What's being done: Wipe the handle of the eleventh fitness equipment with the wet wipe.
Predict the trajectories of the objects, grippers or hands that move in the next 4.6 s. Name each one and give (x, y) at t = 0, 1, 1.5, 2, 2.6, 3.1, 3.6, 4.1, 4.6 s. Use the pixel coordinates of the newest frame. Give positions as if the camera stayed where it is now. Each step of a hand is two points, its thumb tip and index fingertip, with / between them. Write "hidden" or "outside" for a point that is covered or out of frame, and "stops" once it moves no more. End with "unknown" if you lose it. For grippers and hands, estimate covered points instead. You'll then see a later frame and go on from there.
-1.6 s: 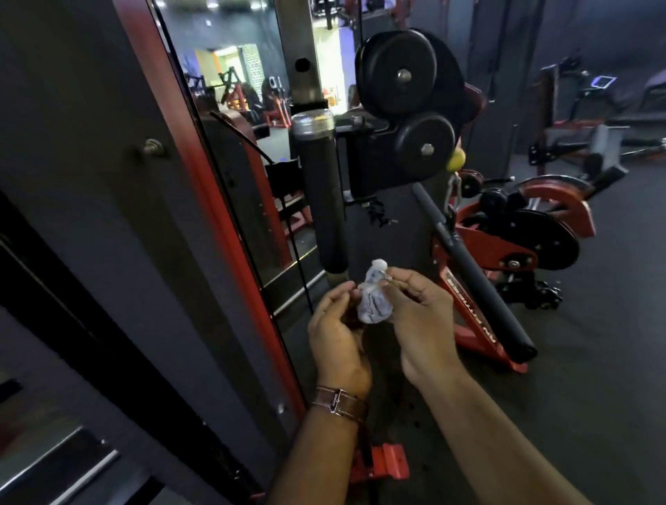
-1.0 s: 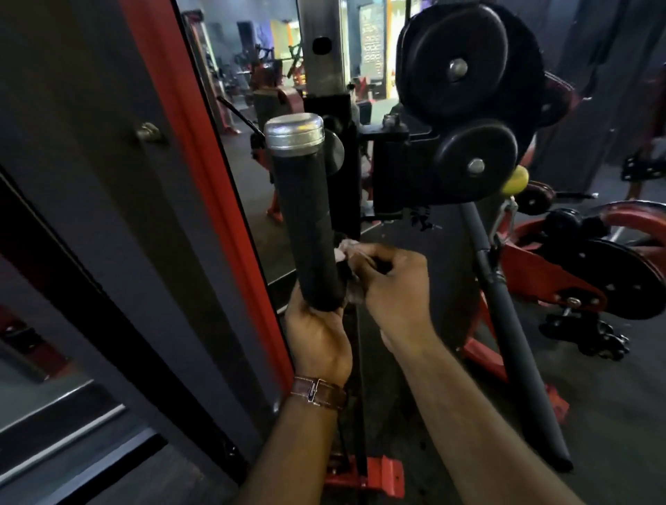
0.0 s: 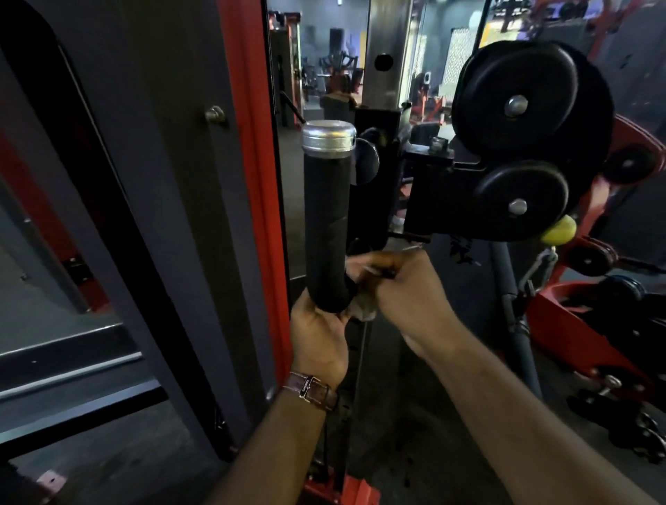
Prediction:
crumpled white wet wipe: (363, 297) (328, 280) (322, 248) (321, 276) (346, 318) (335, 269) (336, 328) (366, 273) (361, 295)
left hand: (327, 280)/(344, 268) (307, 260)/(325, 250) (297, 254)/(333, 243) (302, 258)/(337, 248) (293, 266)/(344, 260) (292, 261)/(347, 267) (277, 280)/(345, 271) (289, 295)/(335, 271) (260, 280)/(330, 279)
right hand: (360, 266)/(347, 261) (357, 294)/(351, 281) (361, 228)/(344, 225) (360, 252)/(341, 247) (357, 298)/(358, 282) (357, 276)/(351, 273) (354, 301)/(341, 300) (364, 289)/(356, 279) (329, 298)/(335, 278)

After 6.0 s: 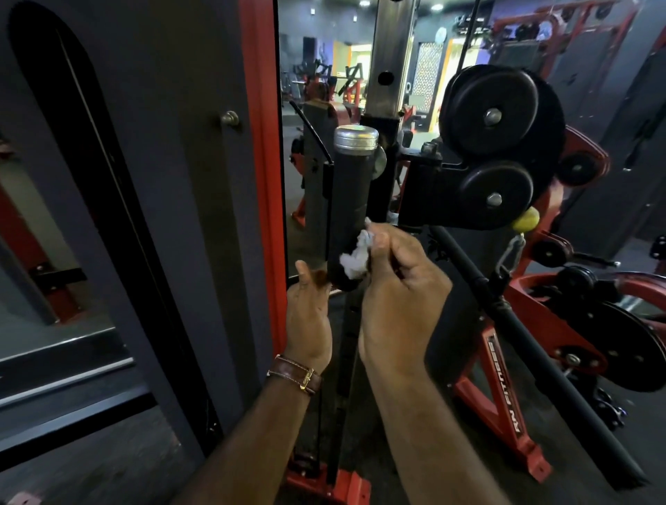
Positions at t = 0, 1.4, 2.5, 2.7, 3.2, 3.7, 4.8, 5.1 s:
crumpled white wet wipe: (357, 256) (330, 273) (309, 214) (324, 237) (327, 250) (322, 228) (386, 177) (296, 212)
left hand: (310, 253)/(349, 270) (330, 266)/(345, 274) (305, 245)/(336, 262) (315, 243)/(330, 257) (329, 252)/(340, 252) (347, 244)/(356, 259) (349, 216)/(370, 254) (350, 215)/(363, 239)
right hand: (379, 241)/(374, 229) (345, 275)/(346, 273) (313, 220)/(321, 245) (313, 247)/(326, 259) (312, 264)/(326, 271) (337, 239)/(349, 242) (381, 189)/(375, 168) (324, 203)/(335, 199)

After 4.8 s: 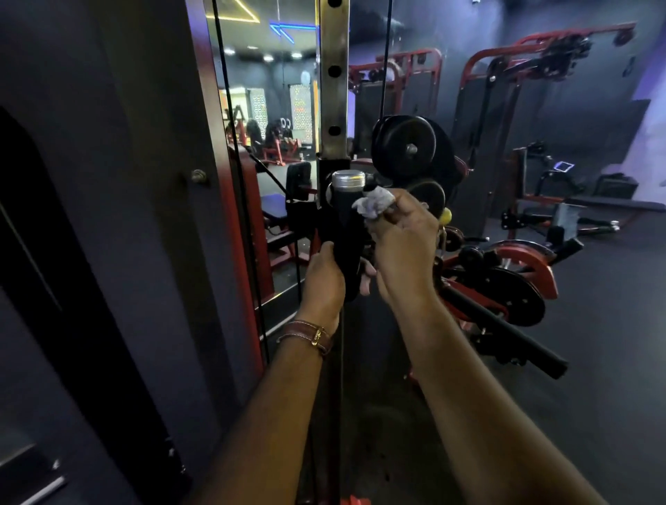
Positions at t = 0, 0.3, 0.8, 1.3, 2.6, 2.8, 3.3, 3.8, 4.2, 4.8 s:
crumpled white wet wipe: (373, 203) (313, 243) (334, 184) (351, 202) (334, 192) (327, 172) (325, 202) (347, 237) (338, 318) (463, 361)
left hand: (342, 239)/(373, 262) (341, 238)/(358, 254) (332, 249)/(360, 261) (333, 246)/(358, 257) (336, 213)/(363, 224) (336, 215)/(367, 243) (332, 231)/(362, 256) (340, 281)/(347, 256) (324, 313)/(323, 295) (437, 346)/(452, 346)
right hand: (368, 213)/(365, 198) (336, 231)/(342, 226) (359, 179)/(369, 180) (367, 187)/(370, 181) (343, 185)/(337, 156) (348, 154)/(339, 168) (348, 173)/(340, 173) (364, 243)/(366, 216) (357, 323)/(358, 302) (481, 364)/(473, 347)

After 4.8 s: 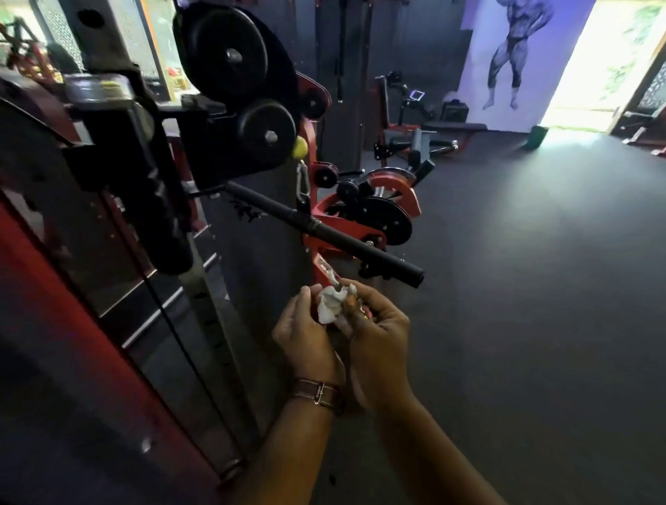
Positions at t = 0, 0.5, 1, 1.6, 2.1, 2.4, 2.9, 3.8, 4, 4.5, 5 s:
crumpled white wet wipe: (332, 303) (387, 256) (358, 217) (334, 226) (338, 230) (330, 223) (333, 238) (320, 245) (319, 239) (318, 224) (320, 228)
black straight cable bar handle: (310, 225) (310, 225) (310, 225) (326, 221) (333, 219) (330, 214) (345, 246) (323, 216) (320, 216) (318, 210) (315, 211)
left hand: (308, 293)/(323, 289) (343, 276)/(347, 274) (328, 250)/(340, 248) (357, 241)/(349, 240) (359, 236)/(355, 237) (358, 235)/(355, 237) (361, 241)/(350, 242) (358, 233)/(341, 241) (354, 235)/(334, 247) (351, 241)/(352, 242) (334, 235)/(348, 245)
right hand: (349, 301)/(339, 287) (396, 250)/(395, 241) (365, 220)/(358, 206) (346, 233)/(341, 225) (345, 227)/(340, 222) (339, 223)/(334, 218) (326, 238)/(337, 233) (324, 242)/(326, 245) (335, 251)/(335, 250) (323, 222)/(321, 219) (322, 225)/(321, 228)

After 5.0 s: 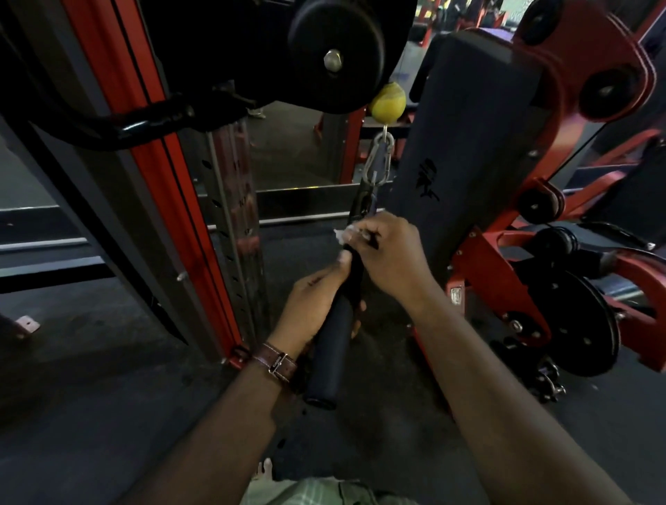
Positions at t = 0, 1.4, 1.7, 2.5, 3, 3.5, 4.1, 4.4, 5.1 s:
crumpled white wet wipe: (344, 235) (363, 251) (372, 276) (334, 281) (347, 243) (345, 262) (379, 298) (382, 330) (361, 338)
black straight cable bar handle: (361, 211) (362, 215) (365, 214) (367, 215) (361, 282) (376, 224) (381, 230) (381, 230) (373, 219)
left hand: (344, 257)/(360, 284) (330, 293)/(350, 319) (334, 292)/(360, 318) (301, 275)/(366, 304) (310, 279)/(345, 295) (314, 281)/(368, 307) (353, 309)/(374, 331) (357, 311)/(390, 328) (352, 296)/(377, 322)
right hand: (349, 233)/(348, 236) (362, 261)/(364, 255) (364, 286)/(363, 283) (338, 270)/(339, 277) (351, 228)/(358, 241) (343, 264)/(341, 270) (378, 299)/(378, 302) (377, 339)/(378, 342) (363, 344)/(371, 346)

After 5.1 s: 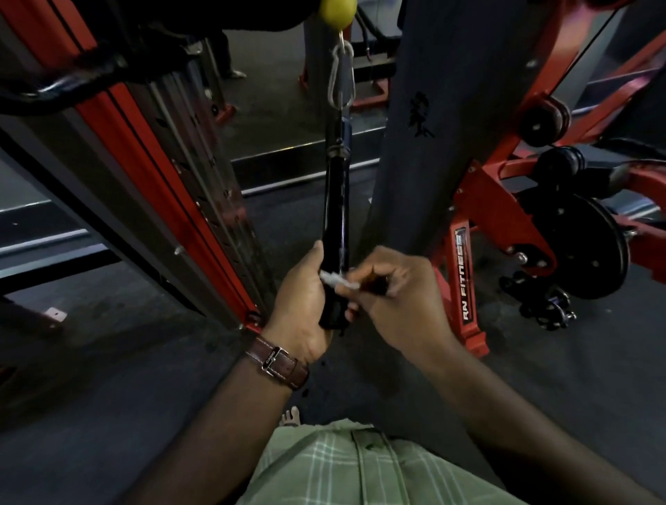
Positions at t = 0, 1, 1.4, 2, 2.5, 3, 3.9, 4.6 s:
crumpled white wet wipe: (337, 280) (321, 257) (337, 253) (323, 326) (331, 302) (335, 303) (344, 304) (339, 326)
black straight cable bar handle: (338, 154) (336, 148) (323, 151) (332, 151) (334, 153) (336, 151) (327, 160) (331, 166)
left hand: (327, 240)/(355, 263) (350, 193)/(364, 200) (365, 205)/(365, 213) (371, 211)/(361, 215) (379, 215)/(365, 217) (374, 208)/(358, 210) (365, 221)/(347, 225) (365, 225)/(349, 232)
right hand: (340, 285)/(348, 287) (330, 251)/(328, 249) (326, 253)/(328, 262) (331, 306)/(326, 316) (344, 295)/(339, 297) (332, 322)/(325, 293) (349, 291)/(339, 306) (338, 312)/(351, 330)

